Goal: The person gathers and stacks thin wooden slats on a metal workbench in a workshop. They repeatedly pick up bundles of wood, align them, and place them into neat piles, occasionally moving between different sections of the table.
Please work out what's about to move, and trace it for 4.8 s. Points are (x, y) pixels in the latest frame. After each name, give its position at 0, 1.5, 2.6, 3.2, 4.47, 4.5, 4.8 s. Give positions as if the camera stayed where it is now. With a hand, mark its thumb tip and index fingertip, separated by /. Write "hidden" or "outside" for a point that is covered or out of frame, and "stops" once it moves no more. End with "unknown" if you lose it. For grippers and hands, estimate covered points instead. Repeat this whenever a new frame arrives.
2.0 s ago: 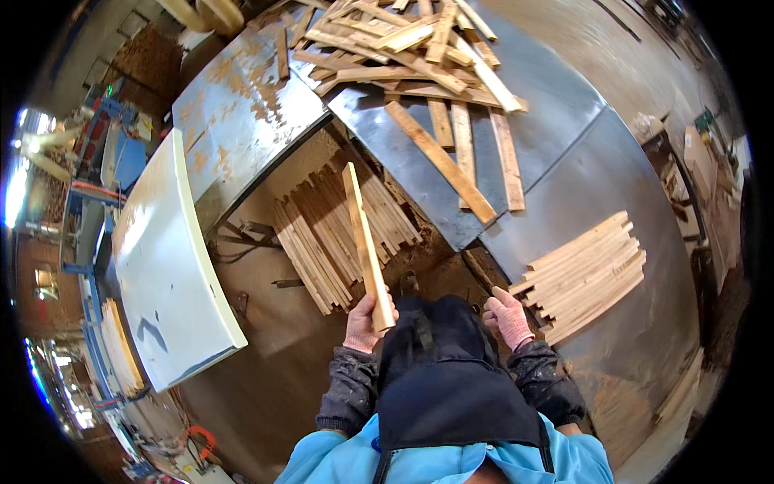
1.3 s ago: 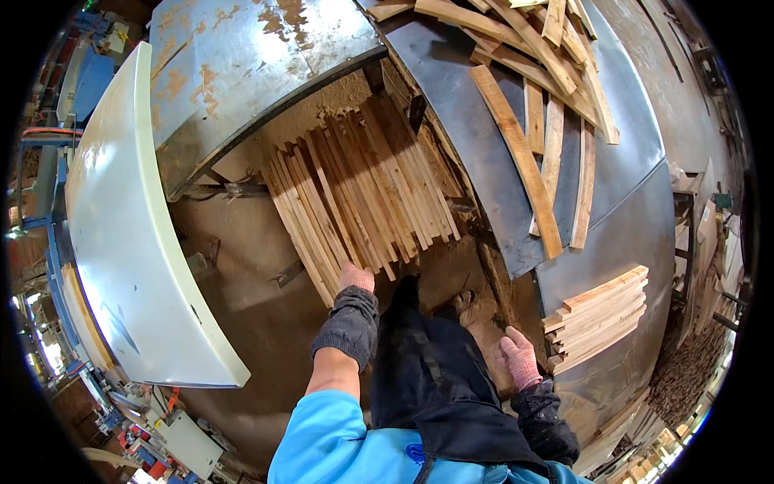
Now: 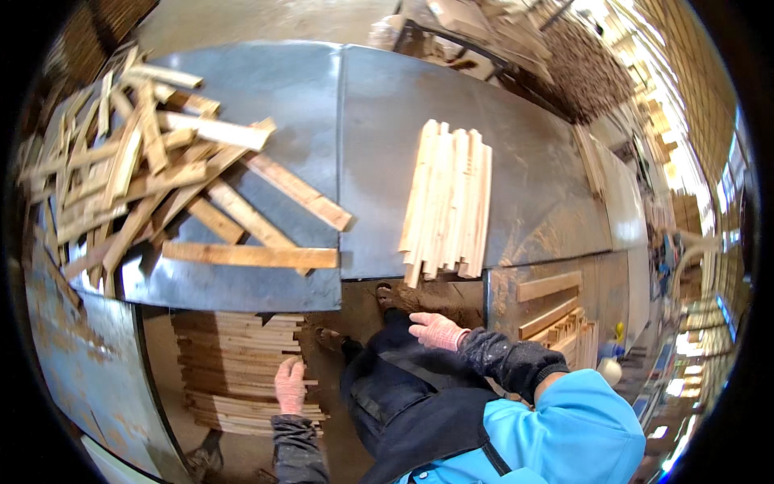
wide bundle of pale slats: (447, 201) (422, 216) outside hidden hidden hidden hidden
left hand: (300, 365)/(298, 358) (415, 241)/(381, 229) outside unknown
right hand: (413, 332)/(409, 325) (447, 221)/(448, 223) outside unknown

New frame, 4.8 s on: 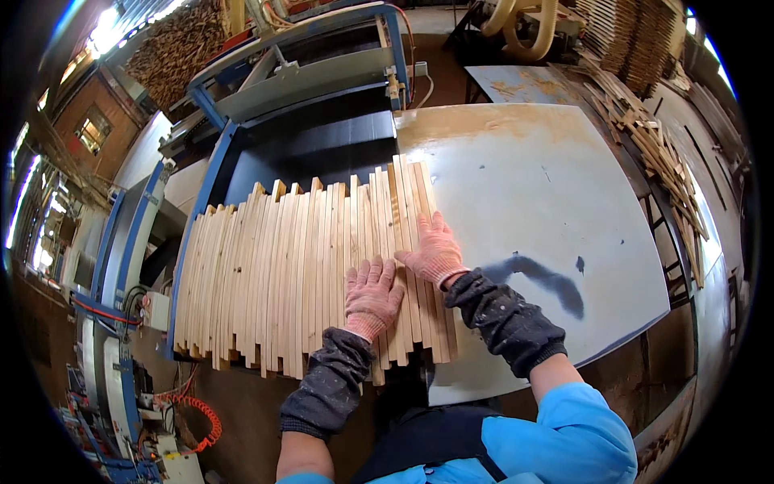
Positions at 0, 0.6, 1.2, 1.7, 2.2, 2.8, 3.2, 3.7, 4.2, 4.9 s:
wide bundle of pale slats: (397, 257) (398, 262) (391, 260) (386, 265) (373, 271) (373, 271) (373, 271) (389, 269) (384, 259) (384, 259)
yellowish-brown wooden slat: hidden hidden hidden hidden (380, 260) (329, 267) (329, 275) (331, 275) (324, 263) (442, 286)
small bunch of pale slats: hidden (440, 269) (441, 276) (441, 276) (441, 276) (460, 254) (472, 252) stops
reddish-brown wooden slat: hidden (413, 270) (413, 270) (413, 270) (413, 270) (413, 270) (415, 260) (445, 250) stops
left hand: (402, 288)/(388, 259) (406, 287)/(390, 258) (419, 296)/(395, 264) (424, 314)/(397, 277) (389, 315)/(374, 284) (343, 318)/(326, 290) (343, 320)/(324, 290) (343, 316)/(321, 286) (336, 320)/(320, 293) (168, 312)/(152, 307)
right hand: (407, 253)/(430, 214) (425, 260)/(445, 224) (399, 197)/(401, 181) (382, 163)/(386, 155) (436, 228)/(450, 199) (461, 258)/(471, 227) (427, 272)/(431, 247) (410, 272)/(415, 251) (328, 303)/(337, 283) (446, 324)/(451, 309)

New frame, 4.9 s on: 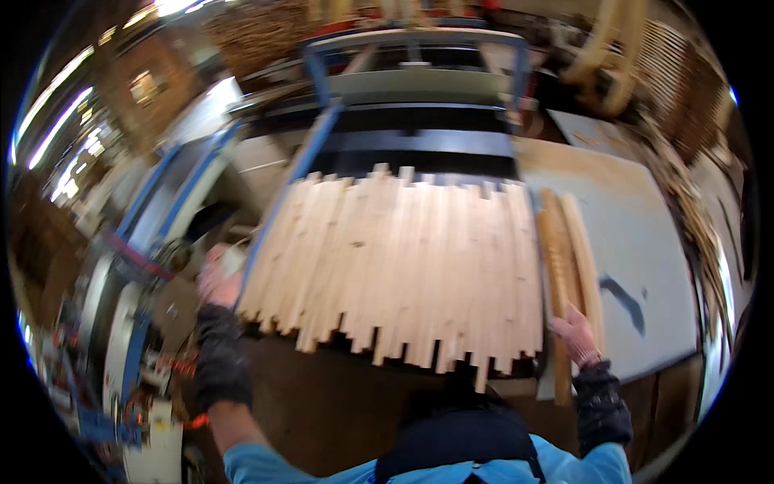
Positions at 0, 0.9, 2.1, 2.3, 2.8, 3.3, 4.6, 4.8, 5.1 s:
yellowish-brown wooden slat: (558, 290) (554, 313) (606, 433) (605, 463) (606, 474) hidden hidden hidden hidden
left hand: (242, 273)/(218, 263) (320, 324)/(326, 311) (460, 387)/(454, 386) (479, 389)/(474, 389) (566, 368)/(563, 369) (583, 376)/(581, 376) (586, 420)/(585, 417) (571, 421)/(573, 417) (525, 434)/(519, 436)
right hand: (557, 324)/(558, 313) (551, 330)/(549, 324) (600, 438)/(597, 430) (601, 465)/(599, 459) (598, 479)/(594, 478) unknown

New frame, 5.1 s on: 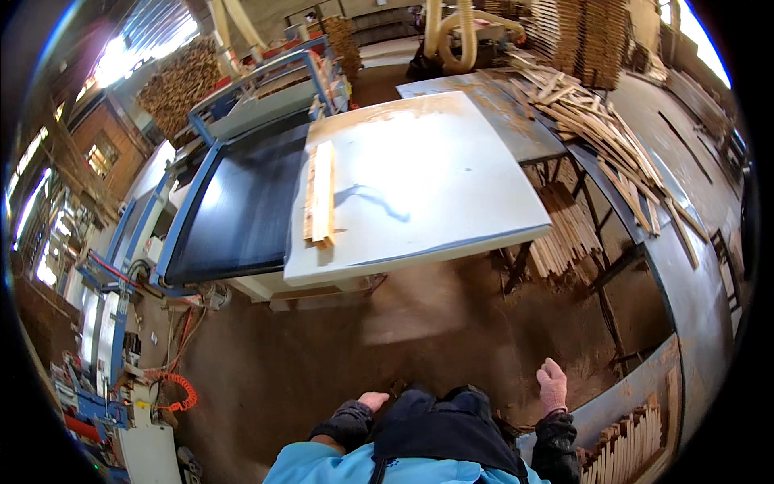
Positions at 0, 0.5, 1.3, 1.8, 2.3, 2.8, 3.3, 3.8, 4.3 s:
small bunch of pale slats: (324, 194) (324, 194) (323, 186) (319, 187) (303, 192) (198, 225) (173, 221) (170, 208) hidden
left hand: (388, 400)/(386, 402) (311, 338)/(315, 335) (314, 247)/(305, 242) (329, 210)/(311, 195) (305, 227)/(301, 207) (207, 257)/(202, 242) (177, 248)/(172, 241) (207, 237)/(211, 233) (345, 337)/(355, 335)
right hand: (540, 373)/(545, 361) (385, 294)/(392, 274) (320, 225)/(333, 206) (333, 212)/(345, 207) (331, 214)/(337, 209) (327, 219)/(338, 206) (327, 223)/(337, 214) (286, 253)/(292, 240) (398, 388)/(407, 385)

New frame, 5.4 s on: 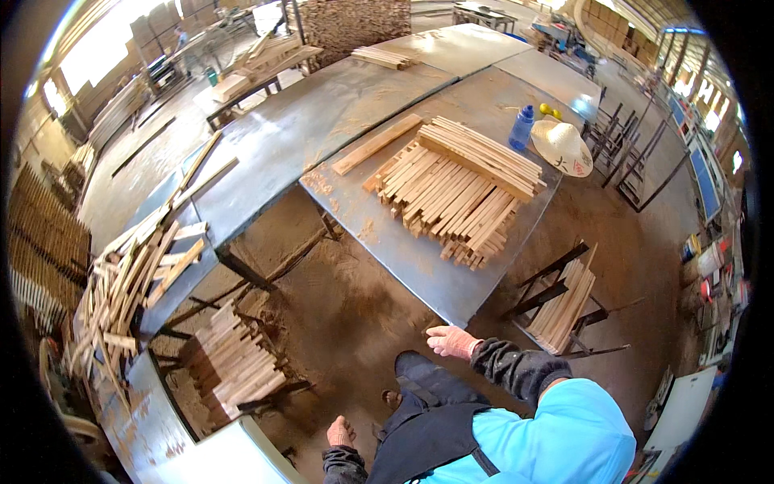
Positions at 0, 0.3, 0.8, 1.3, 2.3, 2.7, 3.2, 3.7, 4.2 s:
thin pale wooden slat: (389, 167) (389, 167) (389, 167) (389, 167) (401, 152) (389, 134) (398, 82) (408, 68) (403, 72)
left hand: (343, 417)/(342, 425) (325, 386)/(326, 391) (289, 331)/(288, 336) (251, 297)/(246, 300) (262, 218)/(265, 221) (282, 186)/(283, 191) (310, 147)/(308, 134) stops
right hand: (431, 339)/(425, 336) (400, 256)/(399, 254) (333, 211)/(346, 210) (349, 188)/(369, 184) (381, 170)/(387, 178) (358, 159)/(370, 160) (391, 101)/(393, 104) (404, 83)/(406, 86) (408, 86)/(413, 83)

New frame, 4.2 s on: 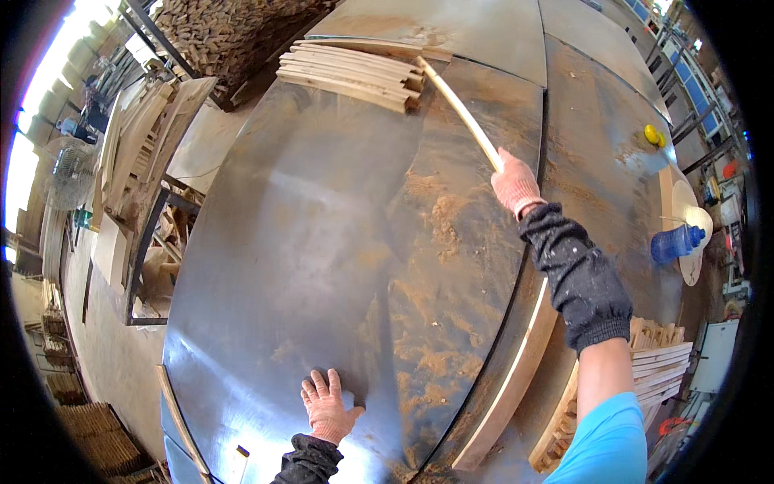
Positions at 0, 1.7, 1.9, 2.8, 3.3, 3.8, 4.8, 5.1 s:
thin pale wooden slat: (464, 117) (382, 110) (380, 119) (355, 179) (324, 209) (319, 335) (525, 384) (547, 375)
bundle of pale slats with darker edge pieces: (353, 74) (321, 106) (317, 114) (286, 160) (272, 188) (253, 319) (298, 445) (298, 443)
left hand: (362, 411)/(328, 372) (365, 411)/(335, 374) (356, 406)/(334, 371) (265, 253)/(240, 251) (275, 261)/(257, 259) (304, 396)/(283, 386) (332, 477)/(334, 476) (328, 474)/(330, 472)
right hand: (500, 170)/(502, 151) (423, 150)/(421, 132) (427, 175)/(423, 147) (390, 252)/(387, 214) (373, 286)/(369, 246) (407, 408)/(395, 373) (501, 453)/(519, 432) (517, 439)/(529, 429)

